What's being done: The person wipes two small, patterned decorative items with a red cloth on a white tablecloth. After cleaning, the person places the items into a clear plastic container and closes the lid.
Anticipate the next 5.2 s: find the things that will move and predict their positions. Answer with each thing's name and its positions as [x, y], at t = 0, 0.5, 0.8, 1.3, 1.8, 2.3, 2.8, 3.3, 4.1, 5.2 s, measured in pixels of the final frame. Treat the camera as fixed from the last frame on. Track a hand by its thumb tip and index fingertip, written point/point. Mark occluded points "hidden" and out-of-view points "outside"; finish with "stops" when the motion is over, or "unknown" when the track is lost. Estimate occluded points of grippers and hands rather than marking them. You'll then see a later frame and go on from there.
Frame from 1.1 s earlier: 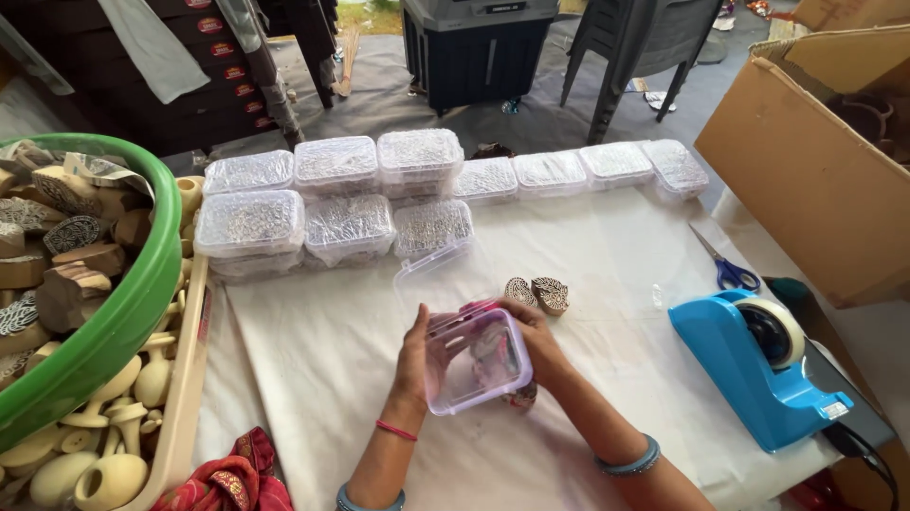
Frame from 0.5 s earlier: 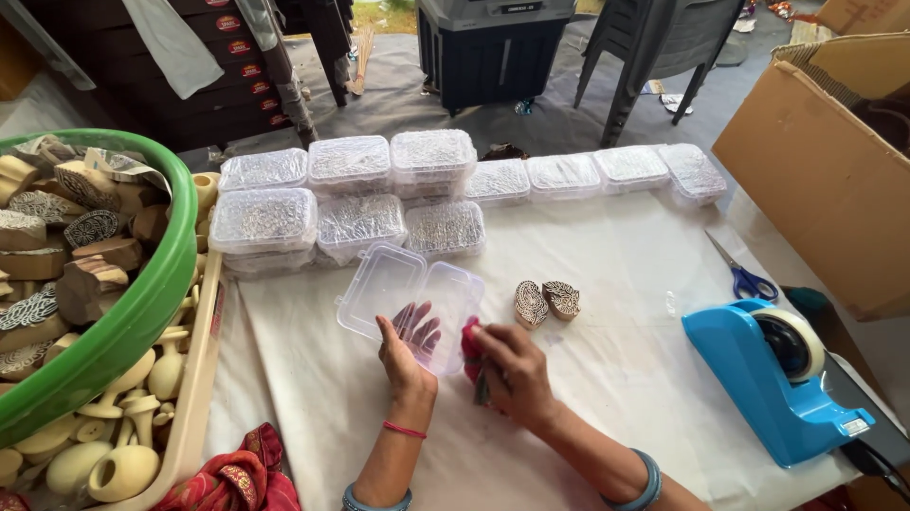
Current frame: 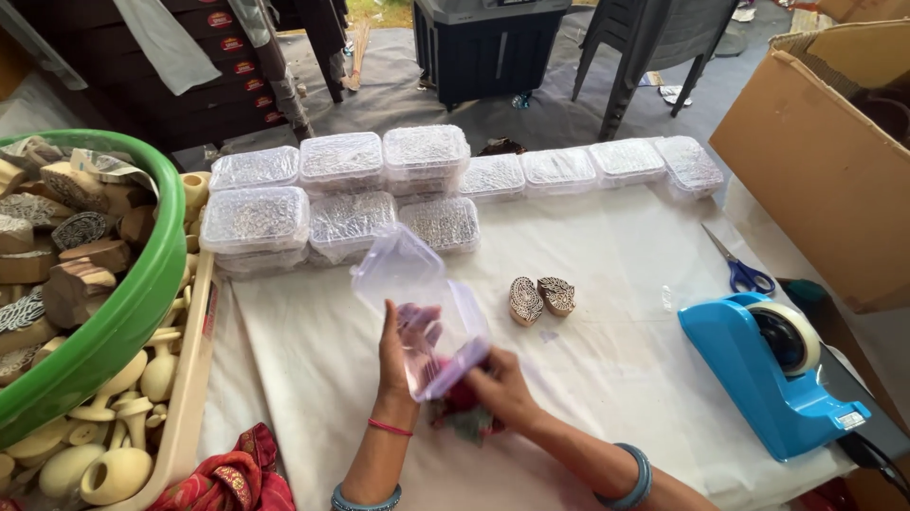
clear plastic container with hinged lid: [427, 319] [430, 308] [467, 349] [473, 371] [460, 398] [456, 335] [433, 311] [458, 324] [457, 326] [465, 328]
red and green patterned cloth: [466, 407] [507, 360] [553, 315] [527, 366] [482, 371] [537, 328] [561, 369] [650, 321] stops
oval carved wooden block: [525, 301] [525, 301] [525, 301] [525, 301] [525, 301] [525, 301] [525, 301] [525, 301] [520, 306] [460, 347]
left hand: [386, 304]/[414, 308] [393, 299]/[408, 311] [439, 317]/[441, 320] [466, 336]/[446, 296] [471, 356]/[458, 291] [439, 317]/[443, 311] [409, 300]/[410, 298] [423, 303]/[417, 295] [407, 300]/[410, 295] [411, 301]/[420, 306]
right hand: [471, 374]/[466, 363] [515, 323]/[497, 303] [569, 287]/[559, 269] [498, 332]/[485, 321] [476, 397]/[457, 387] [545, 304]/[533, 282] [545, 333]/[525, 319] [528, 313]/[537, 271] [512, 324]/[527, 291] [547, 302]/[557, 276]

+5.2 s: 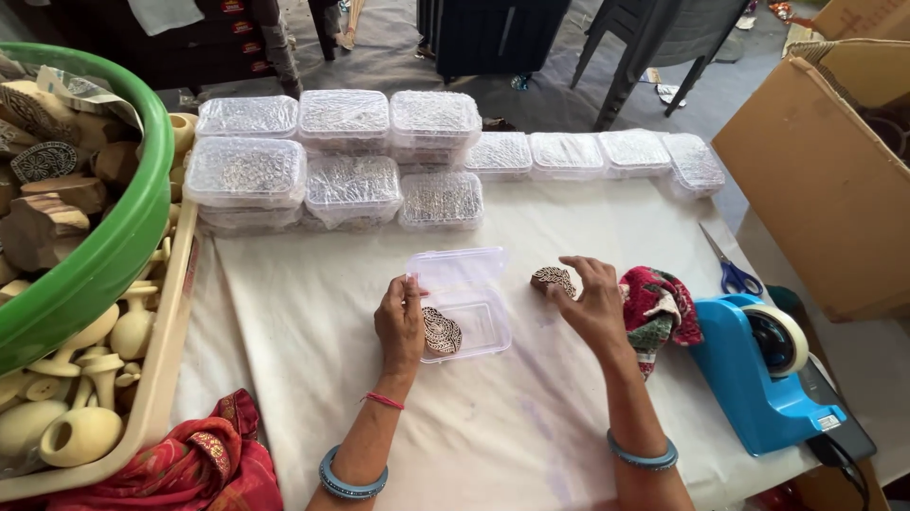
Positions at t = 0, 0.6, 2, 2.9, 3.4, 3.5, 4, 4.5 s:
clear plastic container with hinged lid: [464, 309] [463, 310] [464, 314] [475, 324] [488, 322] stops
leaf-shaped carved wooden block: [552, 282] [543, 299] [495, 311] stops
left hand: [410, 277]/[418, 283] [412, 278]/[419, 282] [415, 287]/[423, 279] [460, 308]/[450, 302] [492, 374]/[480, 296] [490, 373]/[481, 297] [477, 359]/[478, 299] [483, 380]/[479, 293]
right hand: [549, 289]/[561, 263] [539, 315]/[536, 278] [513, 298]/[518, 292] [490, 319]/[497, 288] [511, 304]/[509, 279] stops

